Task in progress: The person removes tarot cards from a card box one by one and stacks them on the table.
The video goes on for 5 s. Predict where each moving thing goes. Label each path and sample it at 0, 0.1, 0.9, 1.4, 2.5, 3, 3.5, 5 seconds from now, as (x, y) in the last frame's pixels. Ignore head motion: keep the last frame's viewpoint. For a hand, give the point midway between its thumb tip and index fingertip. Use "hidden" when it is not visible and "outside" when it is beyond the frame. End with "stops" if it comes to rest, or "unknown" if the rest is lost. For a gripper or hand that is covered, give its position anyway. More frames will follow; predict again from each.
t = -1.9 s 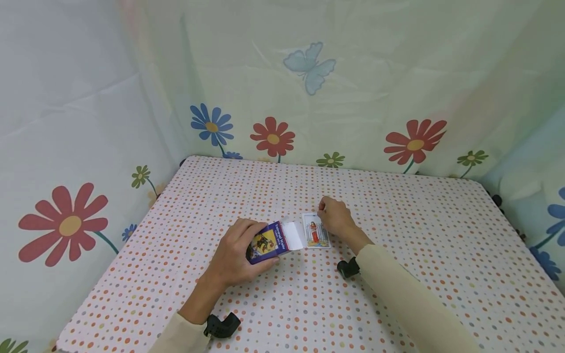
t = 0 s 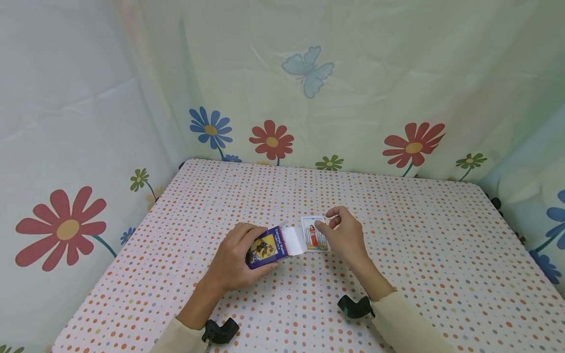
tarot card with red heart: hidden hidden hidden hidden hidden (291, 240) (295, 242) (304, 231)
right hand: (334, 219) (332, 220) (314, 231) (304, 244) (302, 253) (305, 251) (314, 246) (328, 219)

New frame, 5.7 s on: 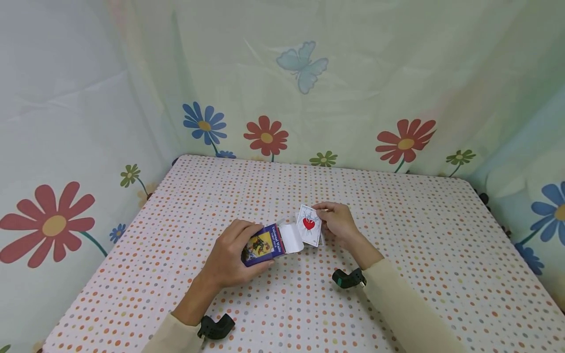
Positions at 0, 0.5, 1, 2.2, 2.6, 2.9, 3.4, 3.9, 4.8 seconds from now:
right hand: (328, 210) (327, 210) (324, 211) (324, 212) (324, 211) (325, 210) (327, 205) (324, 215) (314, 223)

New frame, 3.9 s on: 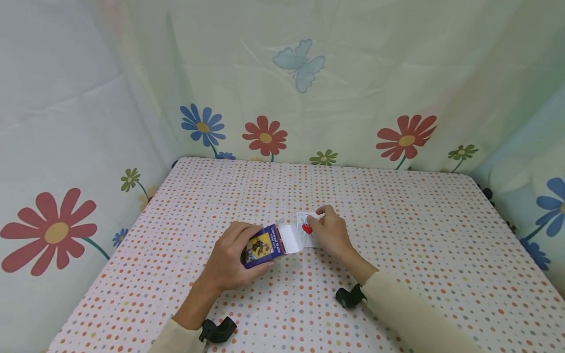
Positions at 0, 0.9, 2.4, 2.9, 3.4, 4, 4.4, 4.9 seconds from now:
dark tarot card with red enthroned figure: hidden hidden hidden (286, 239) (288, 237) (291, 235) (293, 233) (295, 230)
right hand: (325, 215) (315, 224) (297, 248) (299, 249) (308, 244) (314, 239) (318, 233) (323, 221)

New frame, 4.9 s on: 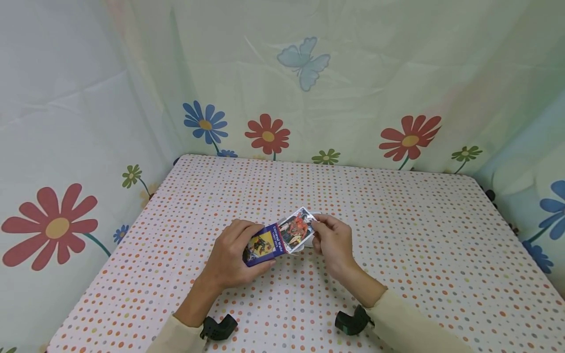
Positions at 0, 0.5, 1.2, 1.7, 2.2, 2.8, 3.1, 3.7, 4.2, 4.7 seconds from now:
dark tarot card with red enthroned figure: (297, 229) (300, 224) (306, 217) (310, 222) (310, 226) (311, 229) (310, 229) (310, 229) (307, 228) (305, 220)
right hand: (324, 220) (326, 211) (332, 204) (332, 205) (328, 207) (326, 211) (325, 213) (327, 210) (325, 214) (317, 228)

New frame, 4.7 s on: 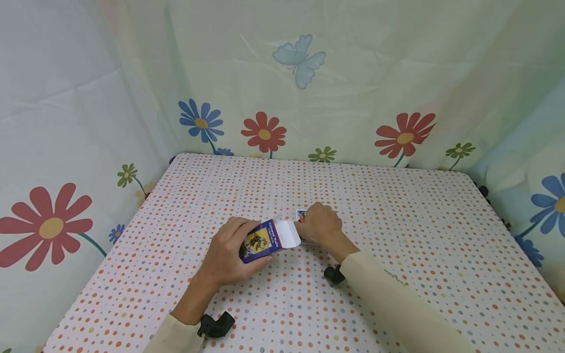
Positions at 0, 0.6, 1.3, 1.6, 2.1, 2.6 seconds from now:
right hand: (314, 225) (315, 222) (320, 212) (316, 213) (319, 225) (318, 225)

